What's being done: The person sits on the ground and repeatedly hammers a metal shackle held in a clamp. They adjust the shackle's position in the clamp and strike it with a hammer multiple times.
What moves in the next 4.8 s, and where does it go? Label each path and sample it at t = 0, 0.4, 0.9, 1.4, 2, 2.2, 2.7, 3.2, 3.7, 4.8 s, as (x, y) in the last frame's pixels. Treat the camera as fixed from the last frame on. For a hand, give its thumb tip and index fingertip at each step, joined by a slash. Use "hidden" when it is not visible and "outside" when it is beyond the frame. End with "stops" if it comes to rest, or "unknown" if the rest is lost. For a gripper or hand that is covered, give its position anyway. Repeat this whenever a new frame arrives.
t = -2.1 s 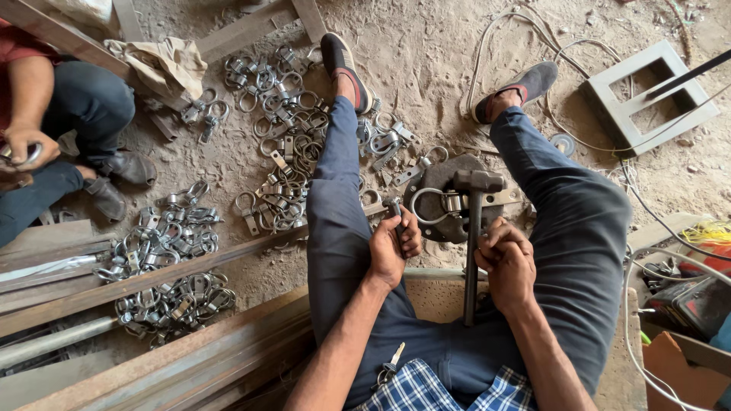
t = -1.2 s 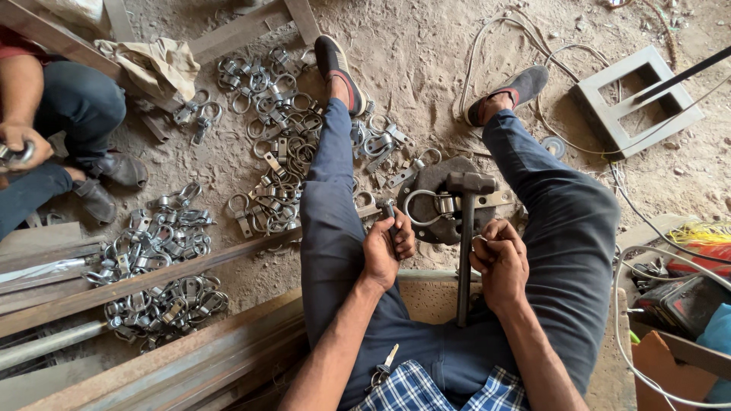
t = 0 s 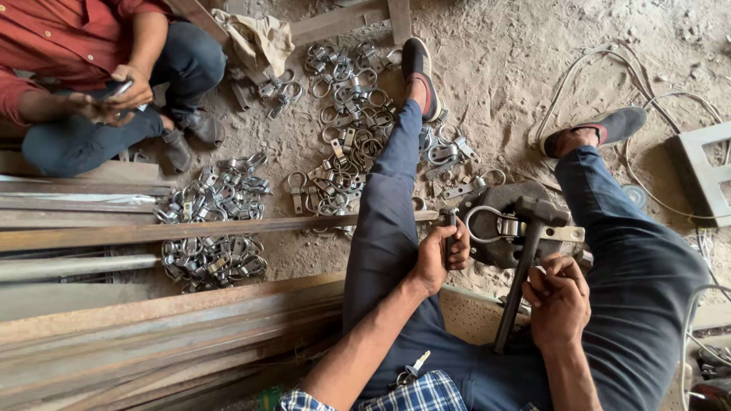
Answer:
metal-handled hammer: (527, 257) (527, 257) (527, 257) (527, 257) (527, 257) (527, 257) (527, 257) (527, 257) (527, 257) (562, 273)
left hand: (453, 227)/(455, 239) (453, 228)/(455, 239) (454, 229)/(457, 241) (455, 227)/(457, 238) (454, 228)/(458, 239) (455, 227)/(458, 239) (454, 227)/(456, 238) (456, 229)/(458, 240) (454, 227)/(457, 238) (474, 232)/(456, 231)
right hand: (550, 281)/(555, 274) (546, 284)/(549, 280) (545, 283)/(547, 281) (550, 281)/(550, 279) (547, 277)/(545, 280) (547, 275)/(544, 279) (529, 263)/(539, 251) (588, 260)/(571, 250) (606, 305)/(637, 285) (554, 281)/(560, 257)

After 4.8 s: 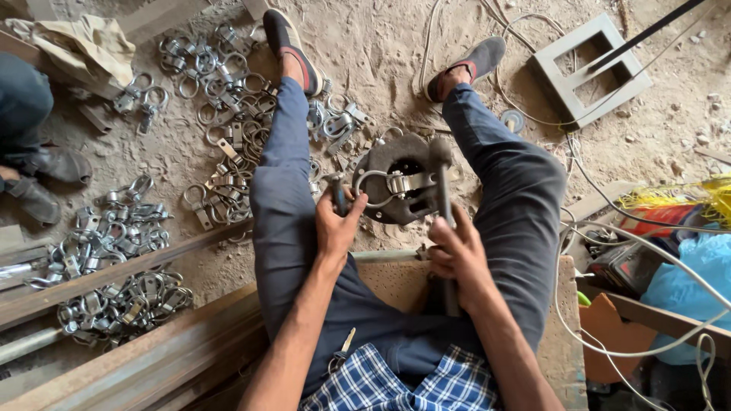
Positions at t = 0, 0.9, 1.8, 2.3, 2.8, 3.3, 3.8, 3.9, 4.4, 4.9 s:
metal-handled hammer: (444, 211) (541, 218) (535, 220) (537, 217) (537, 222) (507, 211) (476, 202) (477, 209) (475, 200) (494, 241)
steel punch: (339, 195) (365, 210) (373, 190) (410, 171) (429, 179) (448, 168) (438, 167) (440, 172) (443, 181) (423, 162)
metal shackle with flat strap: (396, 184) (396, 193) (396, 180) (377, 178) stops
left hand: (367, 195)/(350, 200) (344, 207)/(353, 201) (388, 196)/(380, 184) (435, 170)/(430, 160) (441, 183)/(437, 157) (456, 176)/(448, 153) (443, 180)/(443, 154) (446, 177)/(442, 155) (444, 176)/(443, 161) (441, 170)/(430, 162)
right hand: (438, 222)/(442, 196) (536, 235)/(534, 205) (529, 233)/(529, 203) (535, 232)/(529, 206) (551, 223)/(524, 242) (495, 236)/(500, 215) (476, 235)/(485, 217) (482, 235)/(485, 221) (479, 221)/(479, 217) (498, 251)/(483, 244)

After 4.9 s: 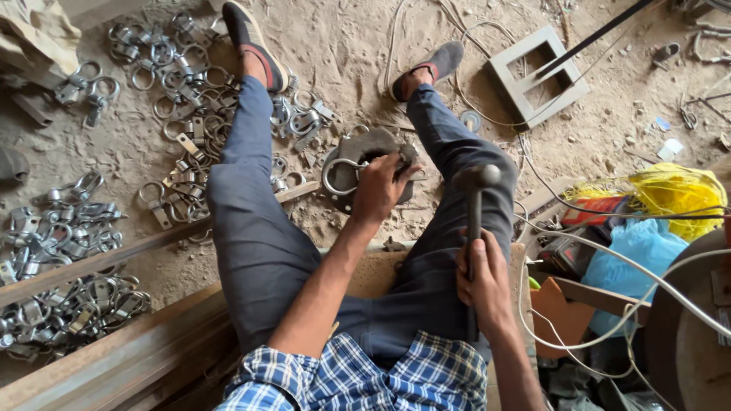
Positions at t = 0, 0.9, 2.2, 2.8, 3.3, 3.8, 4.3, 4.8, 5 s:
metal-handled hammer: (475, 234) (492, 224) (442, 146) (418, 138) (426, 137) (436, 148) (434, 148) (435, 154) (435, 156)
steel punch: (403, 163) (409, 155) (346, 120) (305, 157) (313, 163) (321, 144) stops
metal shackle with flat strap: (359, 175) (359, 175) (376, 181) (364, 187) (367, 184) (374, 173) stops
left hand: (420, 170)/(409, 163) (419, 164)/(407, 155) (349, 124)/(355, 126) (342, 172)/(332, 156) (337, 161)/(328, 169) (348, 146)/(345, 150) (345, 154)/(346, 156) (348, 152)/(349, 148) (349, 150)/(350, 147)
right hand: (479, 243)/(464, 238) (489, 233)/(476, 250) (412, 165)/(432, 158) (394, 164)/(408, 157) (400, 162)/(411, 150) (410, 158)/(424, 154) (410, 158)/(422, 154) (413, 159)/(423, 159) (414, 158)/(421, 162)

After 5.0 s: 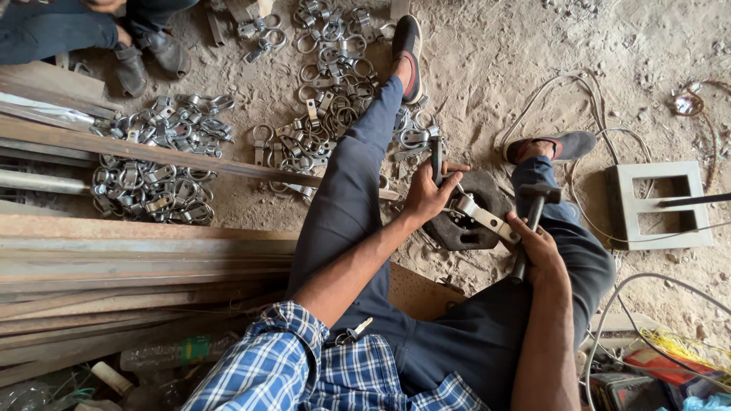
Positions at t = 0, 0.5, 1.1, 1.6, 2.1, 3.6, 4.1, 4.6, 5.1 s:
steel punch: (436, 159) (436, 157) (440, 160) (438, 156) (442, 156) (437, 157) (430, 164) (431, 158) (432, 218)
left hand: (460, 173)/(462, 172) (457, 171)/(460, 176) (457, 172)/(443, 186) (455, 171)/(443, 182) (462, 172)/(444, 181) (461, 178)/(440, 172) (454, 182)/(447, 182) (450, 184)/(428, 182) (428, 200)/(430, 205)

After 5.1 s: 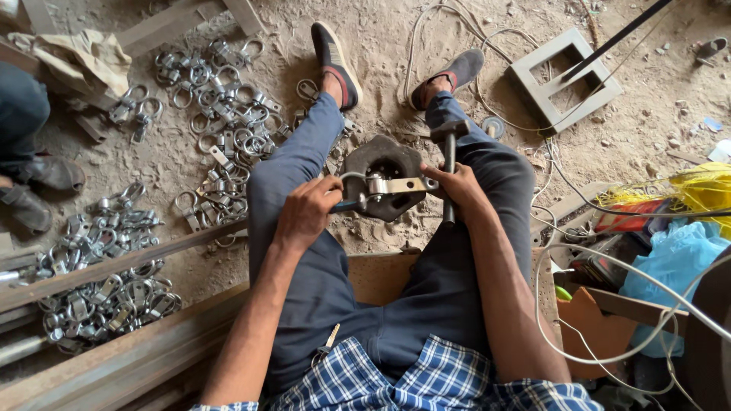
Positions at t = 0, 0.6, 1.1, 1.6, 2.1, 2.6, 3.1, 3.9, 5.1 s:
metal-handled hammer: (449, 162) (449, 159) (441, 156) (433, 159) (435, 162) (437, 165) (439, 167) (434, 167) (441, 168)
steel punch: (345, 207) (339, 197) (309, 181) (306, 171) (302, 174) (329, 381) (342, 403) outside (379, 193)
metal shackle with flat strap: (380, 186) (372, 181) (366, 180) (361, 179) (362, 179) (367, 183) (368, 179) (363, 181) (363, 190)
left hand: (333, 193)/(337, 196) (314, 201)/(329, 193) (330, 189)/(313, 180) (321, 181)/(308, 192) (320, 177)/(307, 184) outside/(313, 402) outside/(336, 398) outside (397, 193)/(396, 185)
right hand: (423, 166)/(433, 173) (424, 173)/(433, 168) (421, 169)/(430, 164) (409, 171)/(420, 168) (415, 170)/(418, 170) (415, 174)/(423, 172) (417, 172)/(423, 171) (414, 173)/(421, 172) (414, 183)/(425, 179)

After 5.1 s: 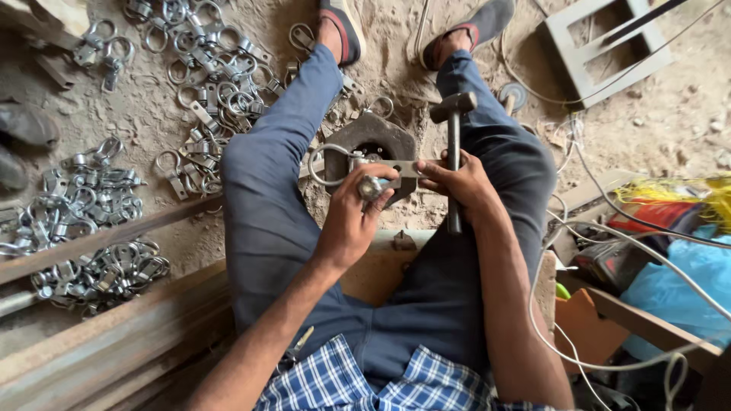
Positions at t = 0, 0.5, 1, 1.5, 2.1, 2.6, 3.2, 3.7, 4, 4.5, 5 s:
metal-handled hammer: (453, 148) (465, 134) (458, 139) (454, 135) (471, 171) (472, 172) (479, 152) (472, 147) (470, 150) (473, 157) (474, 155)
steel punch: (373, 186) (381, 194) (376, 196) (382, 182) (399, 153) (408, 160) (428, 164) (424, 167) (427, 166) (430, 175) (429, 173)
metal shackle with flat strap: (361, 168) (360, 170) (358, 181) (353, 166) (390, 172) (401, 171) (372, 167) (382, 148) (384, 153) (390, 155) (391, 153)
left hand: (394, 189)/(395, 176) (395, 189)/(391, 171) (397, 193)/(391, 173) (402, 178)/(398, 160) (419, 166)/(415, 154) (426, 172)/(419, 158) (425, 186)/(423, 156) (432, 180)/(423, 160) (435, 177)/(427, 166) (438, 188)/(426, 167) (438, 183)/(430, 157)
right hand: (420, 165)/(433, 159) (423, 171)/(448, 159) (421, 175)/(442, 164) (421, 160)/(439, 154) (442, 163)/(449, 160) (442, 163)/(448, 159) (450, 165)/(450, 161) (455, 150)/(455, 158) (455, 154)/(462, 167) (461, 155)/(460, 168) (465, 153)/(459, 166)

